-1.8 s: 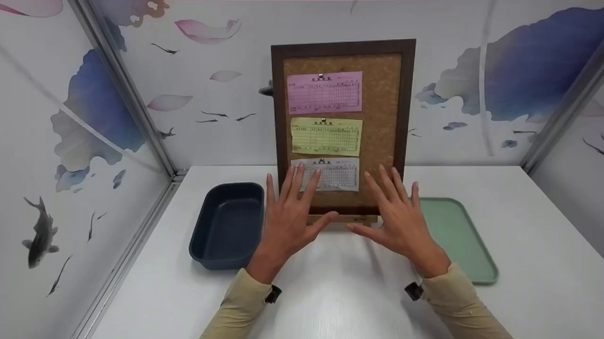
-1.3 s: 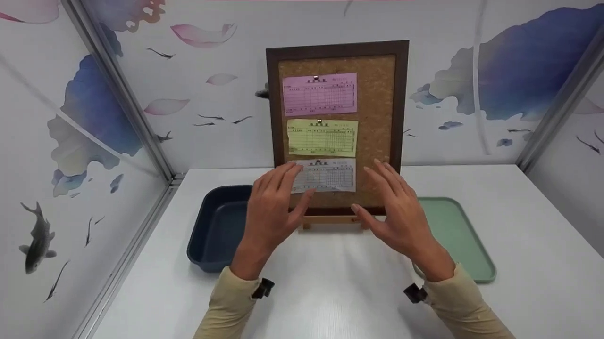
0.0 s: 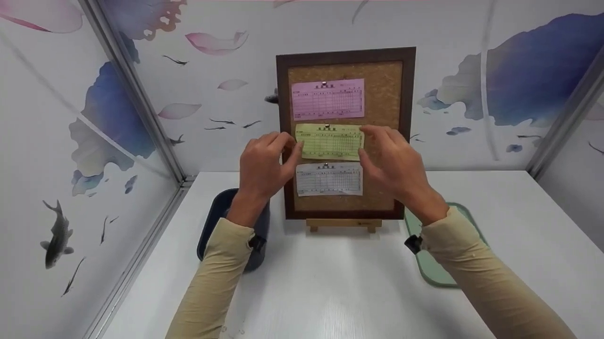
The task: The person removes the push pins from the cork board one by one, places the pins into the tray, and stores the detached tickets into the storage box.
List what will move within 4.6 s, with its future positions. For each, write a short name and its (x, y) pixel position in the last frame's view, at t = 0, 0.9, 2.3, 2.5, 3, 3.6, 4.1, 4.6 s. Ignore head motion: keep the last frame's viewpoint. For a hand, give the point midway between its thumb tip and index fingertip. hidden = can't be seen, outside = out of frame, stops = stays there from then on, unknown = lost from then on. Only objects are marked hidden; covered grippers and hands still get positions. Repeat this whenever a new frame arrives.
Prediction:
pink paper ticket: (327, 99) (327, 99) (327, 99) (327, 99) (327, 99) (311, 97) stops
left hand: (301, 148) (300, 121) (295, 96) (297, 95) stops
right hand: (364, 143) (351, 120) (330, 95) (330, 92) (328, 89) stops

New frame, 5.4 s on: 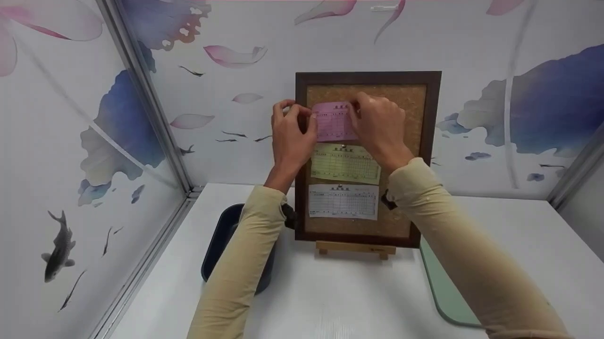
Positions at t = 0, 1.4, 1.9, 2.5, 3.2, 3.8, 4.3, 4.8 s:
pink paper ticket: (336, 121) (344, 141) (351, 171) (305, 218) (249, 237) (245, 249) (250, 251) (253, 257)
silver push pin: hidden (407, 129) (427, 167) (447, 203) (448, 232) (446, 252) (445, 257) (446, 258)
left hand: (317, 117) (317, 145) (314, 166) (306, 191) (260, 205) (256, 218) (261, 225) (264, 222)
right hand: (354, 106) (410, 132) (433, 169) (451, 204) (452, 231) (448, 251) (448, 258) (449, 259)

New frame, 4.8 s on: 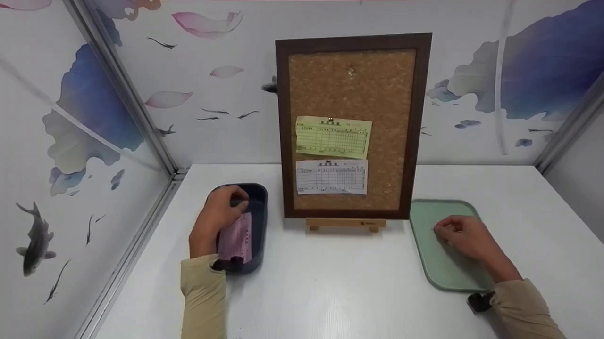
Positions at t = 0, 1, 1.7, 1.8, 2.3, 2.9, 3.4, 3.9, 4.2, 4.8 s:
yellow paper ticket: (333, 137) (333, 137) (333, 137) (333, 137) (333, 137) (333, 137) (333, 137) (333, 137) (318, 137) (317, 137)
left hand: (252, 201) (261, 191) (267, 181) (268, 179) (281, 172) (297, 160) (294, 147) (294, 136) (300, 125) (302, 128)
right hand: (437, 228) (438, 227) (438, 199) (432, 196) (393, 181) (356, 155) (344, 138) (338, 128) (336, 126) (335, 122)

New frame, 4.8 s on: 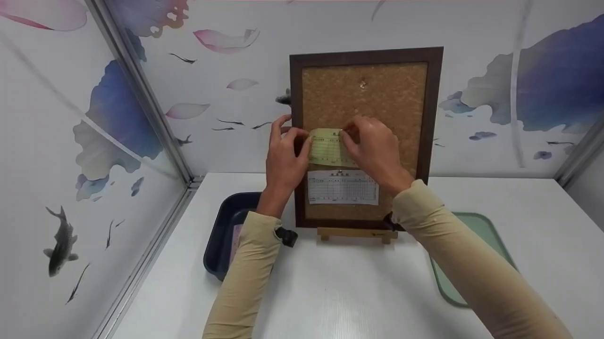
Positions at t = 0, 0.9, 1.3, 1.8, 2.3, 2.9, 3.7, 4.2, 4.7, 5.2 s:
yellow paper ticket: (328, 148) (328, 148) (327, 148) (325, 149) (325, 149) (328, 152) (312, 159) (295, 169) (276, 167) (268, 205)
silver push pin: hidden hidden hidden hidden hidden hidden (415, 149) (439, 183) (456, 204) (456, 211)
left hand: (314, 139) (313, 142) (313, 142) (313, 143) (313, 144) (304, 144) (283, 163) (270, 174) (254, 177) (245, 194)
right hand: (346, 133) (349, 133) (349, 134) (350, 135) (351, 135) (368, 137) (419, 154) (444, 186) (460, 204) (462, 209)

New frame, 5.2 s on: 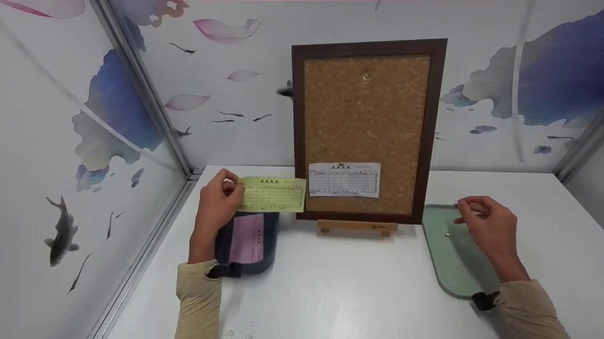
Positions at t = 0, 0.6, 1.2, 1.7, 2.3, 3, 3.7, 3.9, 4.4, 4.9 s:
yellow paper ticket: (272, 194) (258, 217) (252, 226) (241, 234) (241, 234) (246, 237) stops
silver push pin: (456, 204) (457, 213) (454, 226) (453, 230) stops
left hand: (246, 186) (236, 202) (231, 211) (227, 208) (247, 201) (257, 200) (287, 192) (297, 187) (310, 170) (315, 174)
right hand: (462, 203) (461, 213) (456, 227) (458, 231) (454, 232) (456, 232) (457, 218) (450, 205) (426, 191) (404, 188)

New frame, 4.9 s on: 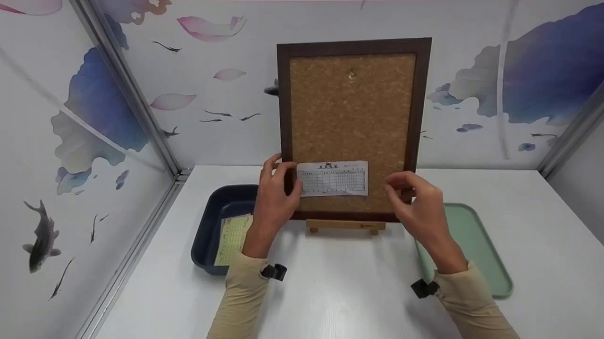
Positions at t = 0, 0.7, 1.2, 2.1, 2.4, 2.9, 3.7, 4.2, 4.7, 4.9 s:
white paper ticket: (332, 178) (333, 178) (331, 177) (319, 181) (317, 181) (318, 181) (325, 181) (325, 178) (320, 177) (320, 174)
silver push pin: (328, 164) (328, 164) (328, 164) hidden hidden hidden (347, 171) (361, 171) (395, 172) (401, 174)
left hand: (303, 174) (305, 175) (305, 178) (303, 178) (303, 179) (303, 179) (298, 177) (293, 174) stops
right hand: (390, 187) (354, 186) (339, 178) (333, 167) (334, 168) (334, 169) (351, 176) (367, 177) (397, 177) (405, 179)

